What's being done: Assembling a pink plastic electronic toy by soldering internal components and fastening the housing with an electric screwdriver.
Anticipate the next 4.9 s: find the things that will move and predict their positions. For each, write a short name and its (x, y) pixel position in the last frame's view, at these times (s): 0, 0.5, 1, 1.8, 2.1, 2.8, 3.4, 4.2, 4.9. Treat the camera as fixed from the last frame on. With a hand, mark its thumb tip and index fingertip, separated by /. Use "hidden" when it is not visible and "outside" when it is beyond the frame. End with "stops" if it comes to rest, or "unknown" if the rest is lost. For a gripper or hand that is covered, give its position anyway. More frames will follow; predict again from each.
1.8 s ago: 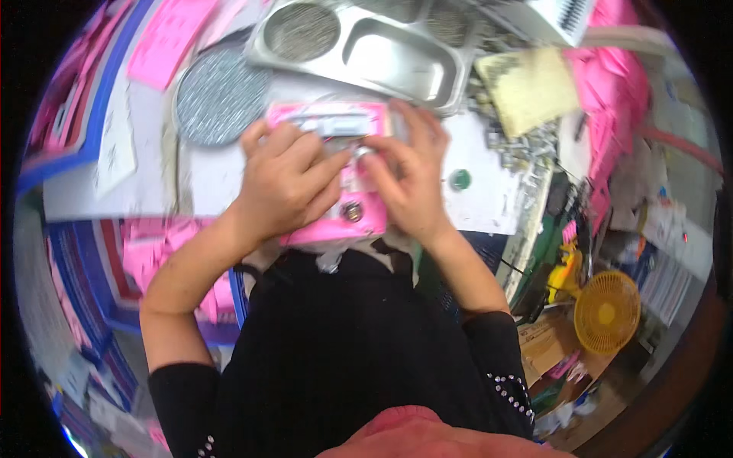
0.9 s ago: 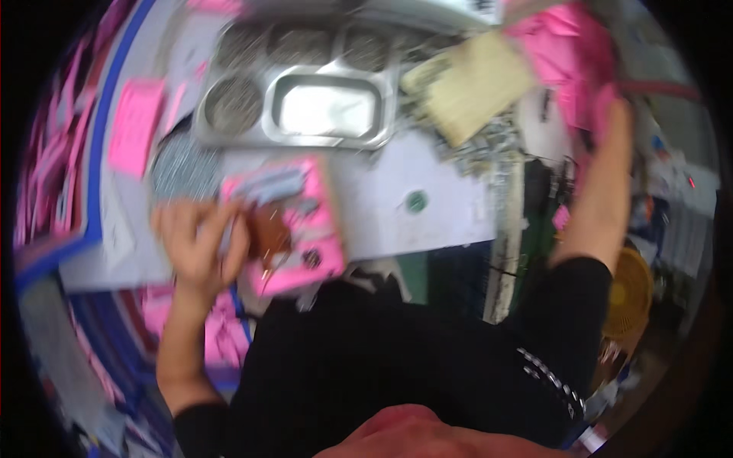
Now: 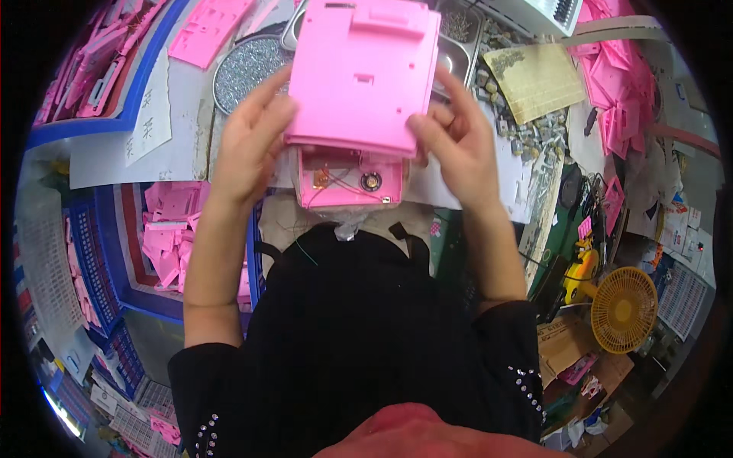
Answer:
pink plastic back cover: (361, 76) (370, 136) (354, 142) (353, 142) (357, 133) stops
left hand: (300, 96)/(298, 66) (343, 167)/(323, 103) (327, 177)/(301, 123) (272, 130)/(272, 114) (259, 86)/(253, 84) (256, 87)/(251, 90) (309, 104)/(295, 107) (378, 142)/(378, 134) (249, 91)/(244, 89)
right hand: (412, 119)/(427, 66) (404, 173)/(421, 126) (390, 168)/(402, 129) (397, 153)/(399, 130) (299, 67)/(295, 58) (257, 44)/(261, 44) (407, 88)/(405, 82) (416, 87)/(412, 73) (317, 62)/(315, 55)

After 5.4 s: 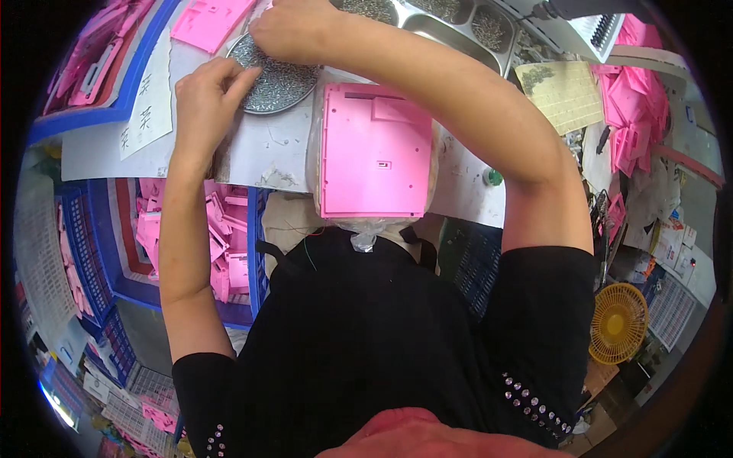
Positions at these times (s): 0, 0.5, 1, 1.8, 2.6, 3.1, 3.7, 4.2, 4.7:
small silver screws: hidden (437, 153) (441, 181) (449, 181) (460, 179) (452, 188) (385, 179) hidden hidden
left hand: (252, 73)/(239, 80) (370, 170)/(361, 170) (387, 192)/(401, 182) (405, 207)/(417, 194) (396, 181)/(402, 175) (392, 193)/(404, 178) (374, 182)/(375, 189) (391, 192)/(392, 199) (410, 184)/(414, 189)
right hand: (267, 40)/(272, 39) (437, 160)/(441, 155) (444, 188)/(448, 181) (448, 187)/(454, 181) (460, 184)/(465, 180) (448, 193)/(457, 187) (396, 195)/(404, 182) (433, 173)/(432, 159) (415, 194)/(410, 164)

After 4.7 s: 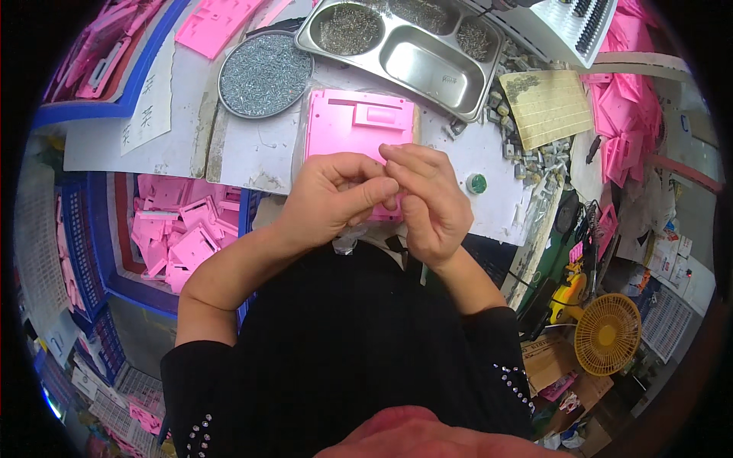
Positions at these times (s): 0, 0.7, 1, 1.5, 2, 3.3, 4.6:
pink plastic back cover: (360, 142) (360, 142) (360, 142) (360, 142) (360, 142) (376, 149) (370, 146)
grey electric screwdriver: hidden outside (571, 73) (548, 209) (533, 204) (522, 272) (521, 181)
left hand: (388, 185)/(392, 191) (349, 165)/(350, 157) (348, 168)/(347, 160) (355, 177)/(356, 170) (357, 177)/(358, 172) (362, 189)/(359, 184) (360, 199)/(368, 186)
right hand: (392, 194)/(388, 166) (590, 9)/outside (510, 100)/(484, 35) (468, 230)/(487, 159) (461, 210)/(476, 155) (438, 258)/(459, 236) (420, 164)/(445, 154)

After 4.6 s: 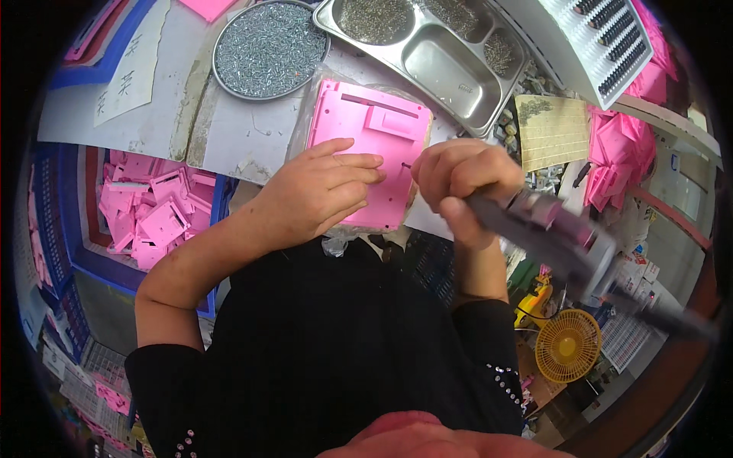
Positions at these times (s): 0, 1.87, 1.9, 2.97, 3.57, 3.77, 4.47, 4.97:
pink plastic back cover: (374, 149) (355, 165) stops
grey electric screwdriver: (536, 232) (509, 66) (505, 59) (515, 176) (481, 241) (472, 235) (415, 251) (409, 301)
left hand: (357, 205)/(369, 193) (321, 172)/(306, 171) (323, 176)/(309, 175) (317, 164)/(321, 157) (319, 166)/(313, 157) (294, 112)/(282, 101) (287, 106)/(276, 95) (308, 193)/(303, 187)
right hand: (445, 199)/(470, 192) (412, 52)/(436, 27) (401, 48)/(422, 29) (406, 161)/(398, 87) (393, 263)/(407, 173) (380, 243)/(401, 172) (283, 227)/(313, 204) (318, 301)/(348, 238)

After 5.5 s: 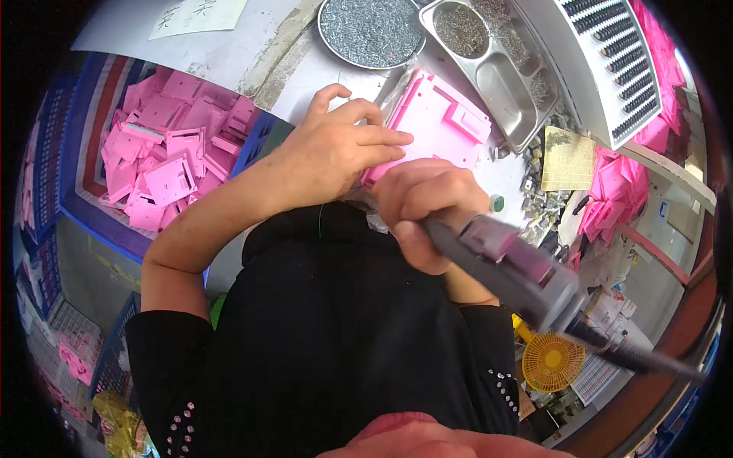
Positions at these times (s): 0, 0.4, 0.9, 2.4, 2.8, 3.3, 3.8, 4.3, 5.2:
grey electric screwdriver: (498, 263) (597, 239) (563, 209) (601, 196) (601, 195) (601, 197) (619, 112) stops
pink toy housing with circuit board: hidden hidden hidden hidden hidden hidden outside (431, 148) (428, 146)
left hand: (369, 167)/(395, 151) (370, 153)/(403, 150) (422, 174)/(444, 167) (161, 178)/(163, 178) unknown
right hand: (392, 222)/(413, 211) (581, 254)/(588, 204) (543, 180)/(549, 166) (592, 180)/(596, 160) (591, 177)/(594, 159) (598, 177)/(599, 166) (569, 138)/(508, 77) (467, 155)/(476, 137) (431, 238)/(451, 184)

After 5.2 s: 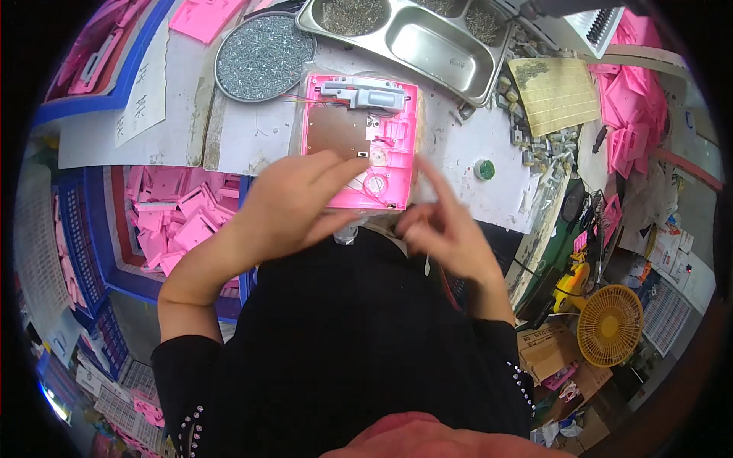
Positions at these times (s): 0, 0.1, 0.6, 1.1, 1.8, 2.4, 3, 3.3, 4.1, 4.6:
left hand: (350, 213)/(357, 178) (372, 218)/(382, 192) (294, 177)/(289, 175) (314, 243)/(304, 240) (309, 215)/(307, 203) (293, 246)/(314, 204) (302, 215)/(313, 201) (301, 214)/(313, 200) (274, 252)/(303, 199) (449, 60)/(444, 52)
right hand: (406, 233)/(413, 168) (390, 284)/(371, 212) (354, 207)/(352, 170) (318, 217)/(320, 197) (374, 186)/(381, 166) (586, 4)/(591, 3) (399, 184)/(400, 177) (388, 185)/(389, 174) (494, 124)/(500, 110) (552, 177)/(557, 169)

